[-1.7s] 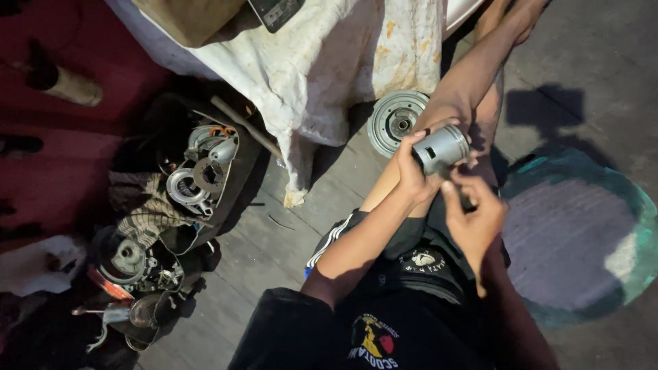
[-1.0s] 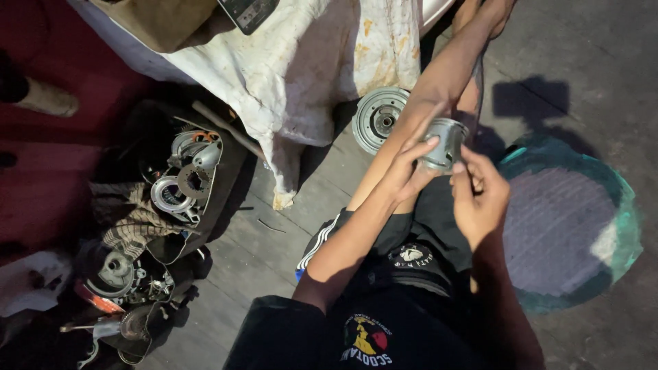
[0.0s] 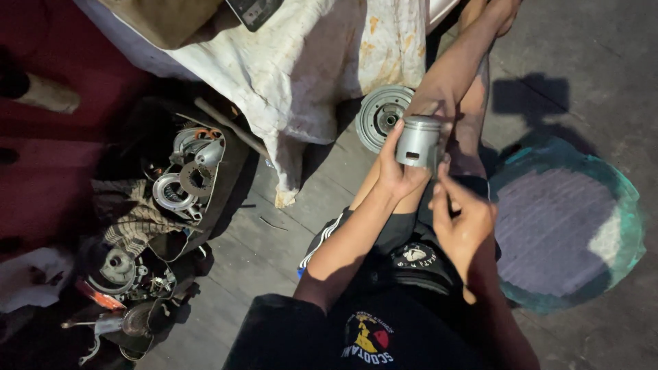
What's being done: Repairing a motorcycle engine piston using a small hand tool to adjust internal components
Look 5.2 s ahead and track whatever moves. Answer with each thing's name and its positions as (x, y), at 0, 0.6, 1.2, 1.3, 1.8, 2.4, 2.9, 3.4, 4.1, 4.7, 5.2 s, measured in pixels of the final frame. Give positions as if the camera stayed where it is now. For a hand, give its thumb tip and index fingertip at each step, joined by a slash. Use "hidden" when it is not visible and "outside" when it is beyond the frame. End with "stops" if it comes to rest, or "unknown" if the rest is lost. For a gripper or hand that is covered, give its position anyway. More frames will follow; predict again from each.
silver engine piston: (418, 142) (425, 148) (431, 149) (430, 146) (429, 145) (424, 146) (417, 146) (414, 145) (414, 144) (416, 146) (413, 142)
small dark-handled brush: (441, 183) (445, 190) (466, 170) (477, 152) (477, 159) (477, 157) (466, 162) (465, 158) (453, 151) (417, 132) (435, 149)
left hand: (408, 108)/(431, 112) (413, 125)/(444, 123) (426, 136)/(446, 116) (447, 141)/(439, 121) (452, 158)/(432, 113) (451, 157)/(423, 124) (442, 154)/(423, 125) (438, 153)/(422, 125) (438, 154)/(423, 126) (443, 160)/(425, 130) (435, 153)/(422, 125)
right hand: (438, 192)/(435, 167) (438, 186)/(432, 167) (462, 175)/(466, 147) (480, 170)/(489, 139) (465, 153)/(465, 144) (462, 156)/(464, 150) (449, 164)/(451, 155) (441, 156)/(447, 149) (431, 151)/(434, 145) (419, 133)/(432, 136) (454, 161)/(450, 144)

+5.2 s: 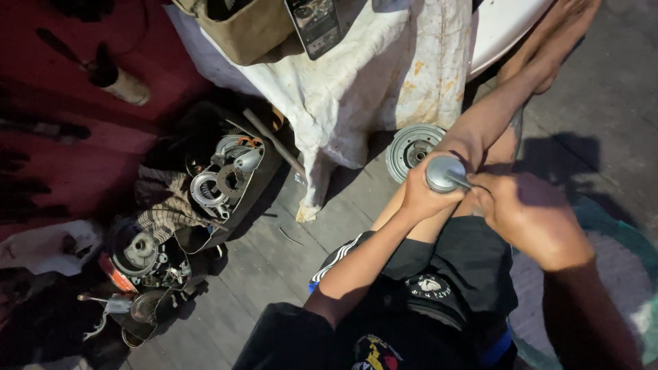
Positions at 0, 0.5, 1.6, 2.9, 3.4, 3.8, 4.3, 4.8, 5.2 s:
silver engine piston: (444, 174) (450, 175) (445, 175) (452, 180) (453, 177) (465, 193) (462, 190) (463, 192) (468, 201)
small dark-handled brush: (466, 183) (468, 168) (485, 178) (487, 185) (493, 207) (496, 212) (488, 226) (497, 226) (513, 225)
left hand: (464, 187)/(455, 159) (468, 191)/(454, 156) (463, 187)/(452, 158) (471, 193)/(459, 160) (471, 191)/(460, 161) (463, 174)/(479, 169) (467, 172)/(481, 172) (468, 171)/(477, 175) (471, 169)/(490, 191)
right hand: (483, 197)/(481, 180) (476, 178)/(478, 161) (482, 178)/(482, 169) (484, 184)/(482, 175) (485, 202)/(487, 188) (490, 209)/(491, 195) (473, 218)/(474, 207) (483, 218)/(484, 203) (498, 213)/(505, 203)

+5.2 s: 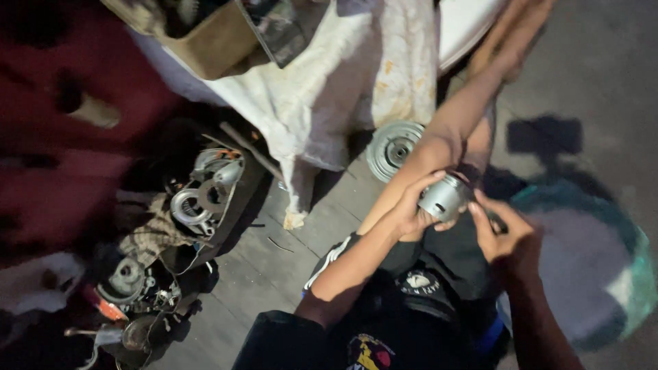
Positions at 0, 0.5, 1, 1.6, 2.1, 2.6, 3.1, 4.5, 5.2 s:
silver engine piston: (444, 197) (435, 189) (433, 191) (425, 188) (419, 186) (416, 185) (420, 186) (417, 183) (421, 189)
small dark-handled brush: (487, 217) (478, 216) (473, 214) (468, 215) (467, 207) (465, 205) (463, 208) (445, 217) (446, 221)
left hand: (444, 166)/(463, 186) (428, 160)/(450, 178) (427, 160)/(448, 183) (415, 161)/(438, 180) (414, 163)/(446, 173) (409, 158)/(435, 172) (414, 163)/(440, 167) (412, 157)/(446, 168) (416, 162)/(447, 172)
right hand: (473, 206)/(478, 196) (460, 206)/(461, 200) (454, 203)/(456, 202) (448, 202)/(451, 199) (450, 199)/(455, 189) (445, 199)/(447, 191) (445, 199)/(445, 193) (428, 215)/(432, 208) (430, 216)/(430, 209)

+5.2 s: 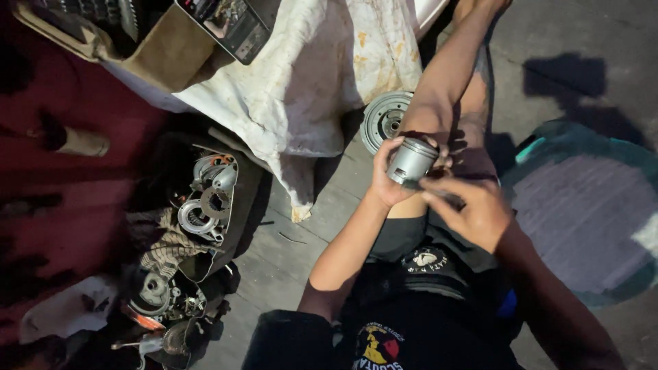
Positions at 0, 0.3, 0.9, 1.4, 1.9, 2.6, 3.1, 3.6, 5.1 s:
silver engine piston: (412, 162) (414, 161) (428, 162) (427, 161) (419, 156) (412, 156) (411, 157) (415, 157) (427, 168)
small dark-handled brush: (440, 194) (441, 191) (455, 182) (467, 193) (451, 191) (448, 188) (454, 185) (441, 197) (497, 150)
left hand: (402, 135)/(437, 140) (405, 136)/(437, 139) (418, 132)/(442, 147) (414, 139)/(440, 140) (398, 144)/(412, 130) (390, 149)/(398, 133) (395, 147)/(402, 131) (399, 146)/(405, 131) (424, 150)/(435, 140)
right hand: (423, 191)/(421, 184) (427, 190)/(425, 184) (440, 178)/(438, 173) (451, 189)/(449, 179) (441, 186)/(441, 180) (440, 188)/(436, 181) (451, 183)/(446, 179) (432, 192)/(431, 186) (487, 145)/(488, 136)

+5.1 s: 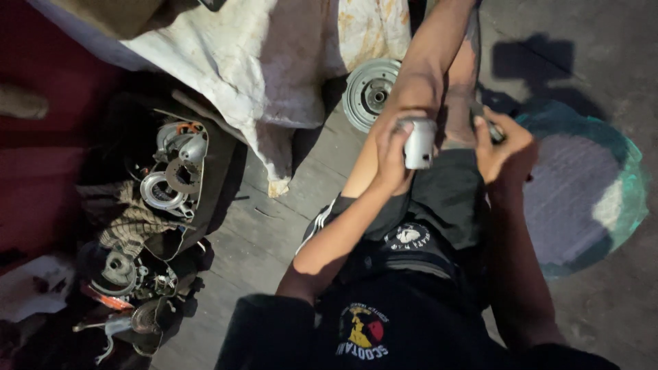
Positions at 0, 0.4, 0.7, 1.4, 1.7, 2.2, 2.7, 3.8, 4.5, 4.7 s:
silver engine piston: (418, 142) (421, 134) (407, 129) (426, 138) (417, 135) (422, 140) (422, 140) (431, 146) (409, 128) (413, 132)
small dark-handled brush: (489, 125) (438, 157) (462, 156) (458, 166) (447, 167) (448, 159) (450, 147) (450, 149) (440, 159) (460, 146)
left hand: (417, 122)/(428, 111) (423, 113)/(436, 111) (390, 110)/(421, 110) (421, 114)/(436, 105) (412, 113)/(430, 107) (420, 116)/(432, 107) (421, 118)/(434, 107) (430, 122)/(444, 112) (399, 99)/(422, 101) (406, 104)/(428, 111)
right hand: (480, 119)/(481, 110) (424, 151)/(422, 141) (451, 153)/(454, 144) (446, 161)/(447, 155) (431, 160)/(430, 152) (433, 153)/(433, 144) (440, 140)/(442, 129) (441, 145)/(442, 135) (422, 155)/(422, 143) (446, 135)/(448, 128)

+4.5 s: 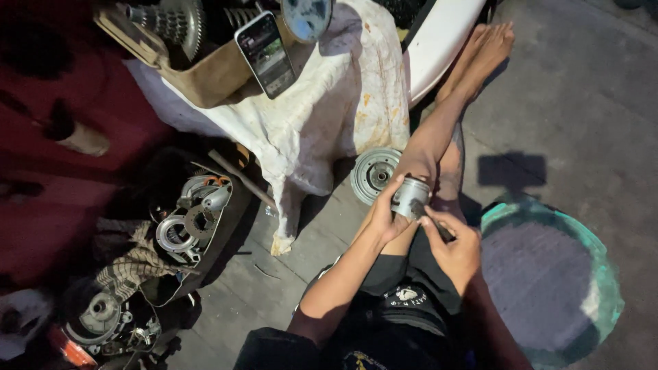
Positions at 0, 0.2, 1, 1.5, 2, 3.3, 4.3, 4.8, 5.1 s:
small dark-handled brush: (436, 224) (452, 215) (458, 214) (434, 231) (452, 224) (433, 225) (464, 212) (453, 216) (454, 216)
left hand: (404, 174)/(421, 179) (409, 179)/(426, 187) (419, 178)/(428, 181) (406, 178)/(426, 180) (413, 181)/(436, 174) (414, 179)/(427, 168) (405, 176)/(436, 180) (403, 173)/(427, 183) (405, 175)/(430, 191)
right hand: (422, 219)/(422, 209) (441, 205)/(442, 199) (447, 208)/(448, 200) (416, 226)/(417, 221) (436, 218)/(437, 212) (420, 221)/(423, 218) (456, 205)/(456, 195) (437, 206)/(439, 201) (440, 209)/(442, 204)

